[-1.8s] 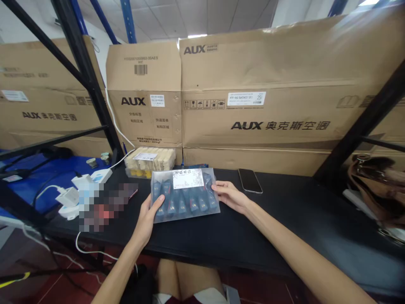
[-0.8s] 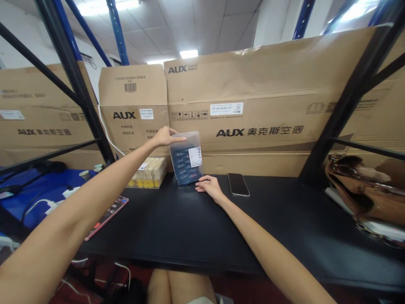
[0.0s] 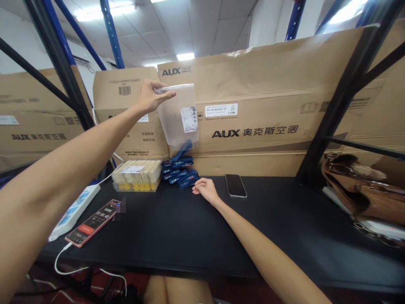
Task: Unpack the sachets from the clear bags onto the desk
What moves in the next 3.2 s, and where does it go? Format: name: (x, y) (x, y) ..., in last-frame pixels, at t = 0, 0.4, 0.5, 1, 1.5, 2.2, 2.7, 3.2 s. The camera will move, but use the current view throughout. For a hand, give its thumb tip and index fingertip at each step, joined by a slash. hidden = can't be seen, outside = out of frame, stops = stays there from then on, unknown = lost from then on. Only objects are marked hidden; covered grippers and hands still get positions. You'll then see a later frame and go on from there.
clear plastic bag with white label: (178, 114) (174, 112) (170, 106) (178, 187) (181, 188) (252, 195) (240, 194) (240, 194)
clear plastic bag with white label: (137, 171) (137, 171) (137, 171) (137, 171) (137, 171) (132, 172) (133, 172) (151, 169)
bunch of cream sachets: (138, 173) (138, 173) (138, 173) (138, 173) (138, 173) (133, 173) (134, 174) (152, 169)
black-screen smartphone: (235, 185) (235, 185) (235, 185) (232, 182) (257, 182) (256, 185) (256, 188) hidden
left hand: (176, 92)/(166, 94) (168, 89)/(158, 90) (160, 81)/(151, 87) (146, 172)/(155, 179) (153, 180)/(160, 186) (153, 184)/(152, 167) (146, 184)/(151, 172) (163, 194)/(170, 189)
right hand: (192, 182)/(192, 182) (192, 181)/(192, 182) (192, 181)/(192, 182) (220, 191)/(218, 185) (261, 188)/(257, 185) (264, 199)/(259, 203) (222, 207)/(226, 214) (181, 177)/(181, 179)

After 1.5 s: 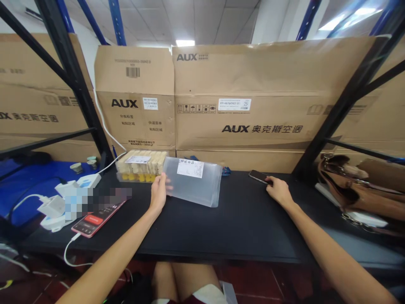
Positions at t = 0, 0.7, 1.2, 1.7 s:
clear plastic bag with white label: (192, 181) (261, 188) (253, 187) (253, 187)
clear plastic bag with white label: (142, 161) (142, 162) (144, 163) (164, 160)
bunch of cream sachets: (142, 164) (143, 164) (144, 165) (165, 160)
black-screen smartphone: (260, 177) (265, 180) (271, 183) hidden
left hand: (164, 172)/(168, 178) (162, 175)/(161, 158) (155, 175)/(160, 163) (174, 186)/(181, 181)
right hand: (265, 183)/(261, 180) (273, 193)/(266, 196) (236, 200)/(238, 206) (195, 170)/(192, 171)

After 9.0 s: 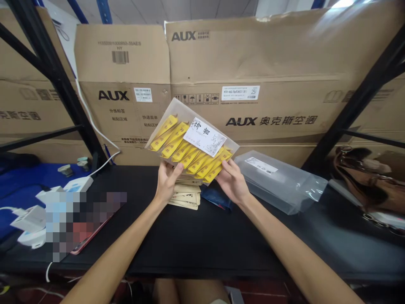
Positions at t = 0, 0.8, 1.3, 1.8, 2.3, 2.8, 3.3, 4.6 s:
clear plastic bag with white label: (192, 141) (186, 144) (192, 144) (213, 151) (203, 111) (184, 84) (242, 181) (290, 170)
bunch of yellow sachets: (190, 149) (185, 152) (191, 150) (215, 157) (217, 167) stops
left hand: (182, 163)/(176, 153) (181, 164)/(169, 153) (189, 160)/(175, 147) (213, 153)/(197, 146) (203, 119)/(184, 110) (185, 98)/(166, 100) (222, 186)/(208, 183) (191, 230)/(186, 239)
right hand: (220, 159)/(216, 151) (208, 169)/(210, 165) (210, 170)/(223, 178) (235, 179)/(233, 181) (231, 186)/(233, 185) (232, 185)/(239, 190) (257, 195)/(250, 185) (321, 210)/(345, 237)

